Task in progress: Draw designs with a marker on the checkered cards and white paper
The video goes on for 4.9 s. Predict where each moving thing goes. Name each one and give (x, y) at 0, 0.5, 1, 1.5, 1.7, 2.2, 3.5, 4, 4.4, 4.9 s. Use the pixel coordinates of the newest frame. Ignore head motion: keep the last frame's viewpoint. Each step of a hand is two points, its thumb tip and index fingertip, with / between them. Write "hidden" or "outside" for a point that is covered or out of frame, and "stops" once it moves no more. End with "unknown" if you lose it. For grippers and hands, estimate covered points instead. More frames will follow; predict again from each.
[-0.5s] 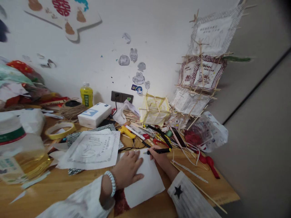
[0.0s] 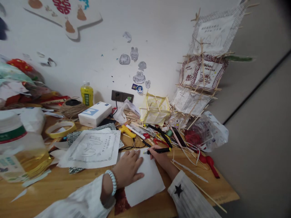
black marker with yellow end: (159, 151) (159, 150) (158, 151) (159, 151) (159, 152) (159, 151) (168, 146) (165, 147) (164, 148) (152, 158)
white paper sheet: (142, 179) (142, 179) (142, 179) (142, 179) (142, 179) (142, 179) (141, 178) (142, 177) (143, 188) (142, 188)
left hand: (143, 175)/(142, 161) (144, 175)/(140, 161) (144, 176)/(140, 162) (144, 175)/(141, 162) (144, 175)/(140, 162) (143, 175)/(140, 162) (142, 167)/(140, 157) (136, 164)/(142, 152) (144, 178)/(150, 175) (141, 169)/(143, 169)
right hand: (150, 149)/(150, 154) (150, 150)/(149, 154) (151, 151)/(149, 155) (152, 152)/(152, 155) (152, 153)/(151, 155) (152, 153)/(151, 155) (159, 144)/(158, 148) unknown

